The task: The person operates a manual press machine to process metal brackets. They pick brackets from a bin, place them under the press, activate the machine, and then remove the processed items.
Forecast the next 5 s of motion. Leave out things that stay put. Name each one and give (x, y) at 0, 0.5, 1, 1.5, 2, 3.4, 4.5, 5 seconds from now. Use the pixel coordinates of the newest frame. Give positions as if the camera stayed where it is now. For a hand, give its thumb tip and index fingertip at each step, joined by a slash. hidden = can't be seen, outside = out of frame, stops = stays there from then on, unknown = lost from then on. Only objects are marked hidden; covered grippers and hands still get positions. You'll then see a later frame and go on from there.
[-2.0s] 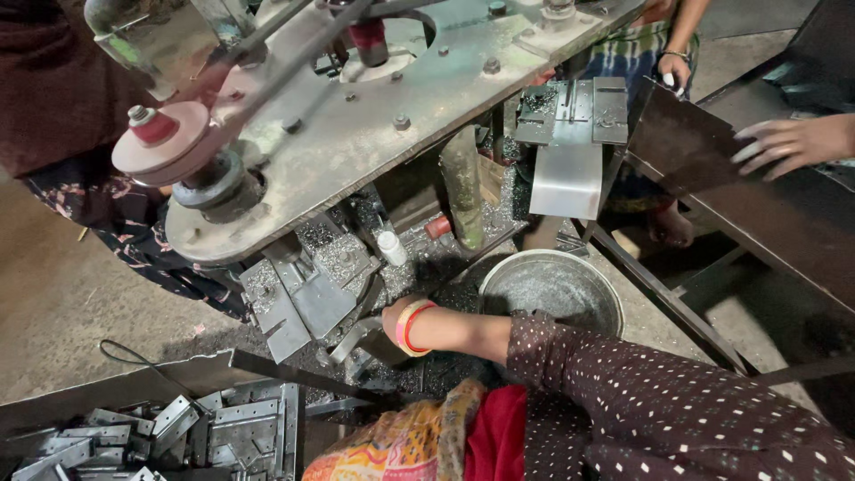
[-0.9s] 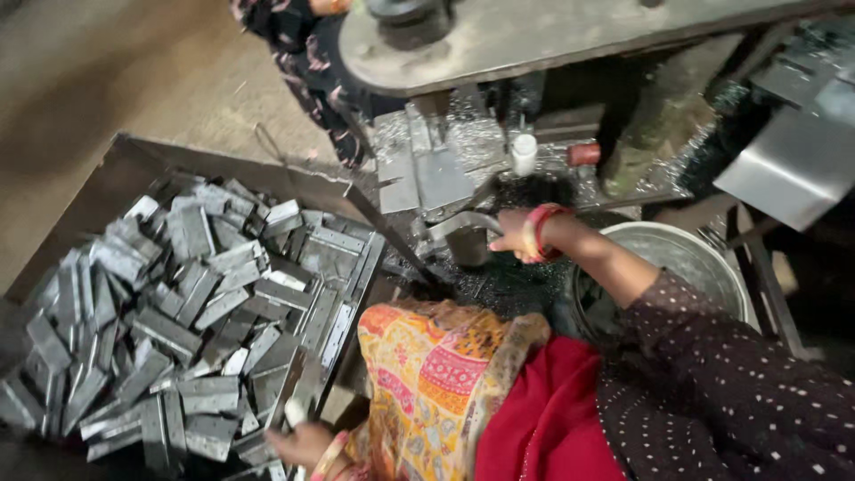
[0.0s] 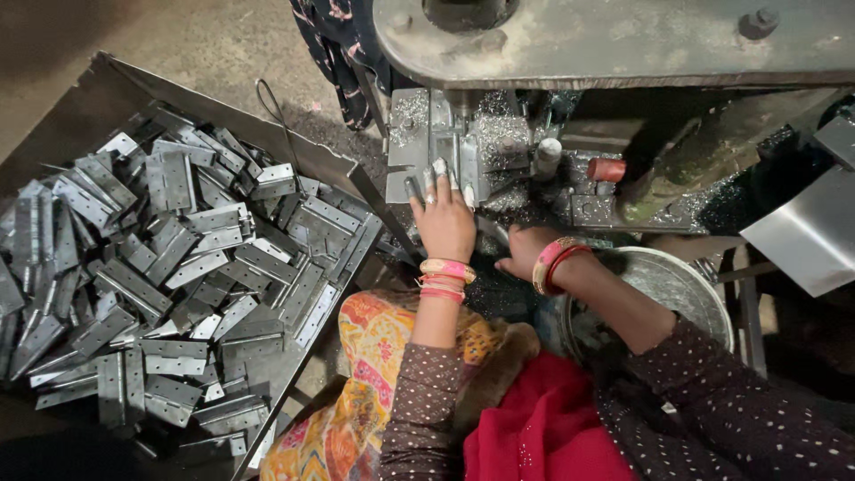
curved metal press lever: (494, 234) (496, 270) (498, 268) (498, 260) (497, 247) (507, 248) (504, 240) (506, 269)
perforated steel hinge bracket: (452, 160) (445, 165) (446, 151) (451, 153) (452, 135) (464, 184) (452, 178) (461, 162)
left hand: (459, 199)/(451, 194) (447, 204)/(440, 199) (452, 188)/(443, 181) (454, 203)/(447, 199) (459, 190)/(455, 187) (478, 227)/(468, 214) (473, 208)/(449, 197) (470, 201)/(457, 192)
right hand: (500, 266)/(522, 240) (502, 305)/(518, 278) (507, 302)/(521, 285) (504, 295)/(520, 274) (499, 291)/(517, 261) (513, 246)/(531, 211) (522, 244)/(534, 211) (511, 289)/(523, 257)

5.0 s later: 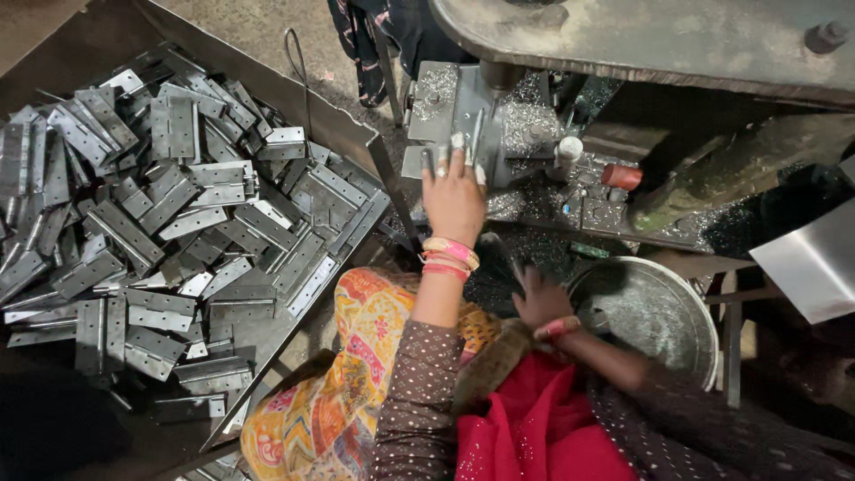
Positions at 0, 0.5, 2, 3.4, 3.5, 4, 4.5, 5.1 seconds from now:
curved metal press lever: (508, 261) (510, 242) (514, 255) (518, 213) (523, 217) (523, 222) (498, 225) (521, 225)
perforated steel hinge bracket: (476, 140) (474, 123) (475, 88) (470, 102) stops
perforated steel hinge bracket: (214, 375) (214, 375) (214, 375) (222, 358) (227, 357) (238, 349) (252, 336) (471, 190)
left hand: (479, 183)/(467, 172) (474, 165)/(468, 161) (481, 142)/(480, 142) (297, 320)/(293, 312) (301, 323)/(290, 309) (307, 323)/(301, 308) (283, 327)/(284, 319) (509, 225)/(512, 197)
right hand: (510, 282)/(527, 251) (507, 281)/(528, 252) (511, 287)/(526, 263) (549, 215)/(558, 201) (547, 216)/(556, 202) (536, 220)/(542, 207) (515, 237)/(522, 221) (515, 241)/(527, 215)

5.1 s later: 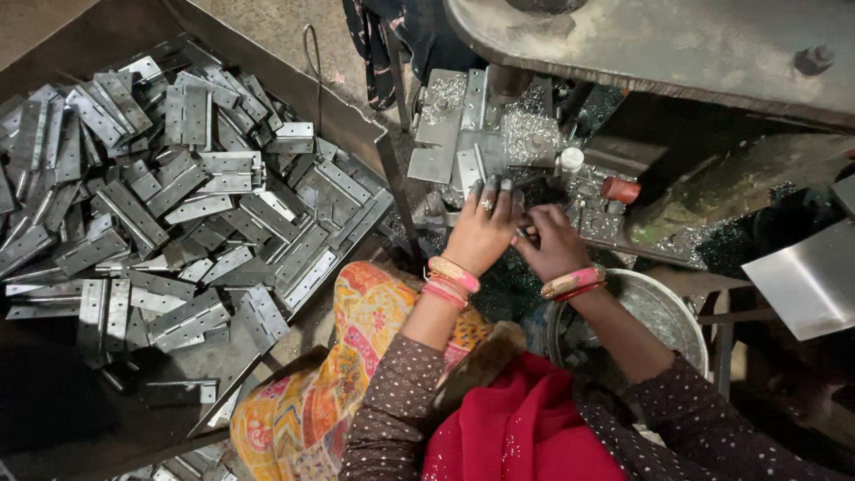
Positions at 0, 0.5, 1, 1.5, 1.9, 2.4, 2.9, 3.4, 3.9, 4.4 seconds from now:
curved metal press lever: (522, 224) (506, 225) (514, 233) (507, 257) (509, 234) (509, 254) (512, 241) (513, 242) (510, 253) (520, 248)
perforated steel hinge bracket: (480, 100) (480, 100) (482, 83) (479, 73) hidden hidden hidden hidden hidden hidden
perforated steel hinge bracket: (477, 170) (474, 157) (478, 144) (459, 134) (466, 134) (474, 129) (480, 114) (480, 103) (481, 98) (492, 187)
left hand: (511, 221)/(515, 194) (480, 205)/(469, 191) (483, 178)/(475, 180) (471, 179)/(461, 171) (469, 165)/(457, 154) (481, 165)/(476, 164) (487, 159)/(483, 157) (481, 158)/(481, 155) (477, 144)/(479, 144) (486, 220)/(484, 205)
right hand: (515, 239)/(528, 214) (513, 239)/(519, 224) (510, 249)/(527, 212) (505, 291)/(529, 266) (509, 278)/(536, 249) (504, 289)/(526, 264) (506, 285)/(531, 258) (508, 284)/(535, 256) (507, 283)/(530, 264) (529, 241)/(555, 206)

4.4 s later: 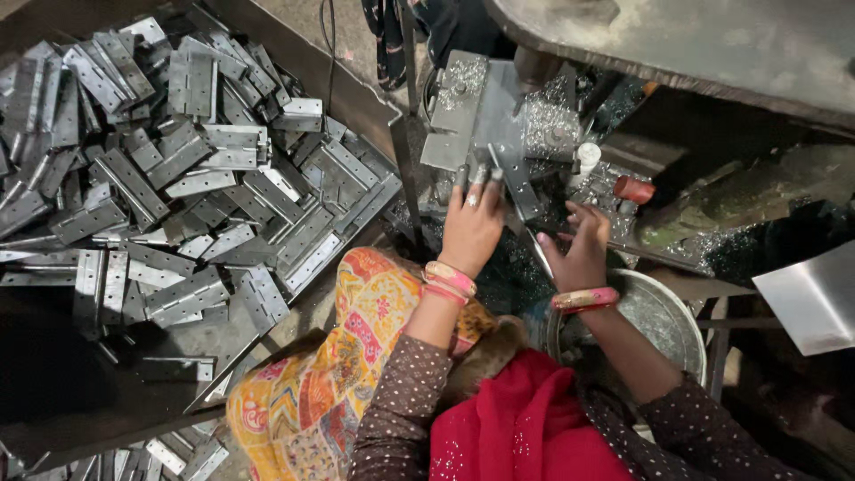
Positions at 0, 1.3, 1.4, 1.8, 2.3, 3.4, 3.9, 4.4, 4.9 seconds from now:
curved metal press lever: (532, 244) (514, 258) (513, 256) (519, 237) (519, 235) (516, 246) (520, 256) (529, 209) (531, 217)
perforated steel hinge bracket: (510, 180) (493, 134) (494, 126) (494, 132) (494, 116) (497, 92) (497, 83) stops
perforated steel hinge bracket: (263, 297) (263, 297) (263, 297) (263, 297) (263, 297) (263, 297) (263, 297) (251, 286) (286, 275)
left hand: (499, 213)/(498, 198) (496, 169)/(492, 157) (493, 164)/(485, 143) (495, 169)/(485, 166) (497, 161)/(492, 159) (499, 158)/(495, 146) (496, 140)/(488, 128) (294, 289)/(281, 279) (271, 292)/(248, 291)
right hand: (541, 237)/(572, 204) (507, 282)/(527, 256) (505, 285)/(525, 256) (509, 274)/(536, 252) (508, 276)/(537, 250) (509, 280)/(536, 257) (504, 280)/(528, 259) (536, 244)/(557, 228) (529, 249)/(551, 223)

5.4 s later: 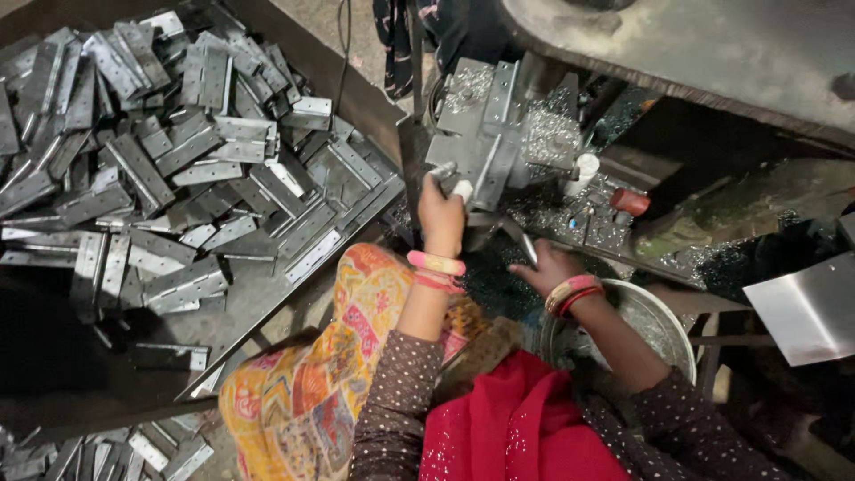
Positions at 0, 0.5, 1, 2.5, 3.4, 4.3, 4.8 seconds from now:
curved metal press lever: (518, 237) (519, 241) (514, 262) (516, 255) (529, 248) (526, 239) (512, 259)
perforated steel hinge bracket: (505, 94) (507, 80) (508, 76) hidden hidden hidden hidden
perforated steel hinge bracket: (486, 168) (501, 138) (500, 136) (508, 92) (517, 184) (499, 156) (501, 135)
left hand: (463, 185)/(450, 165) (500, 170)/(488, 167) (497, 177)/(491, 171) (495, 140)/(494, 145) (502, 208)/(505, 190) (505, 185)/(491, 176) (493, 169)/(490, 162)
right hand: (510, 267)/(538, 250) (510, 274)/(540, 255) (502, 289)/(530, 257) (509, 286)/(535, 269) (548, 237)/(587, 209) (541, 238)/(569, 208) (502, 306)/(520, 258)

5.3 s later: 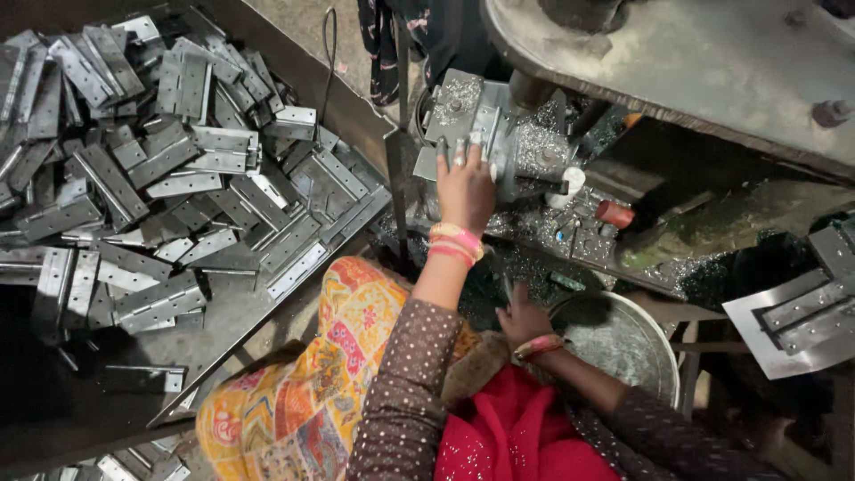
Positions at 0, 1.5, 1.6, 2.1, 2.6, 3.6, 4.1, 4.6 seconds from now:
curved metal press lever: (504, 278) (513, 264) (527, 260) (530, 233) (531, 232) (509, 237) (501, 243) (508, 250)
perforated steel hinge bracket: (490, 134) (492, 106) stops
perforated steel hinge bracket: (159, 301) (159, 301) (159, 301) (152, 302) (150, 300) (262, 247) (480, 183) (492, 160)
left hand: (484, 173)/(482, 165) (480, 191)/(474, 184) (431, 206)/(426, 196) (197, 274)/(203, 254) (205, 264)/(212, 249) (272, 264)/(274, 253) (489, 214)/(481, 196) (491, 200)/(486, 176)
right hand: (496, 302)/(520, 275) (497, 296)/(521, 268) (512, 280)/(525, 253) (550, 239)/(562, 219) (551, 239)/(564, 220) (524, 256)/(533, 233) (514, 258)/(524, 237) (514, 260)/(523, 239)

